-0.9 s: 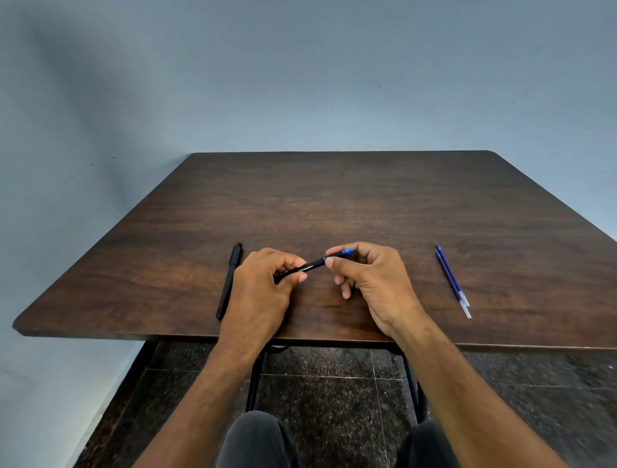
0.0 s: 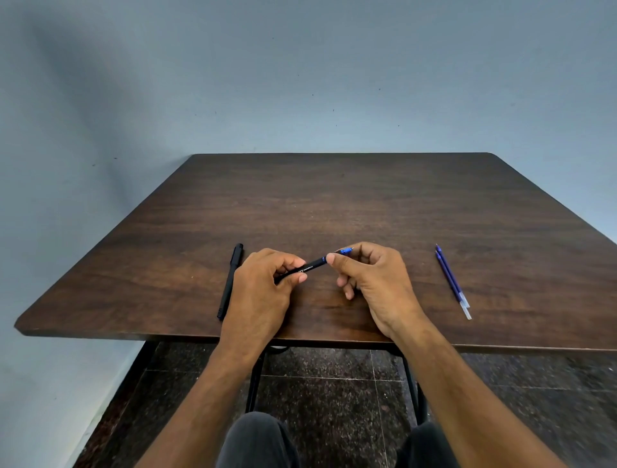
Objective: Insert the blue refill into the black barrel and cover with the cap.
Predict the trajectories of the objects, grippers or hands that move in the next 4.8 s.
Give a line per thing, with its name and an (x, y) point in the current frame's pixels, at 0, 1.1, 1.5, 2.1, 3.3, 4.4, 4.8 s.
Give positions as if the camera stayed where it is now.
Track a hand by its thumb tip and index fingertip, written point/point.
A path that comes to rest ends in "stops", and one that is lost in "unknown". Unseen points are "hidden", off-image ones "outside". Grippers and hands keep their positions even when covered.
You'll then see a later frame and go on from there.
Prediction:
black pen cap: hidden hidden hidden hidden (344, 258) (366, 238) (365, 238)
right hand: (329, 256)/(333, 262) (333, 261)/(335, 244) (331, 249)/(335, 263) (332, 254)/(335, 259) (355, 254)/(352, 242) (361, 243)/(367, 230) (357, 247)/(357, 236)

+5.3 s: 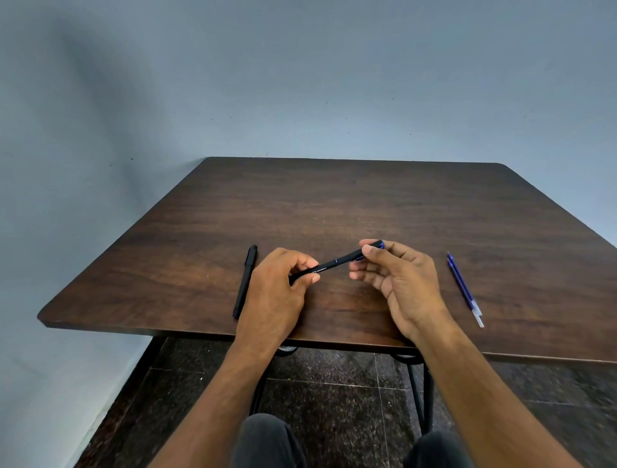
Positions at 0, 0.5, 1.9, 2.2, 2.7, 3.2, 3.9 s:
black pen barrel with blue tip: (320, 268) (320, 269) (305, 261) (286, 285) (277, 285) (270, 284) (268, 284)
black pen cap: (369, 249) (359, 254) (306, 233) (279, 252) (275, 255) stops
left hand: (315, 277)/(316, 265) (316, 274)/(316, 264) (303, 264)/(303, 253) (246, 252)/(244, 238) (255, 255)/(256, 257) stops
right hand: (365, 249)/(360, 247) (354, 254)/(349, 254) (304, 248)/(302, 256) (275, 262)/(283, 269) (269, 258)/(280, 259) (266, 257)/(276, 262) (276, 253)/(278, 266)

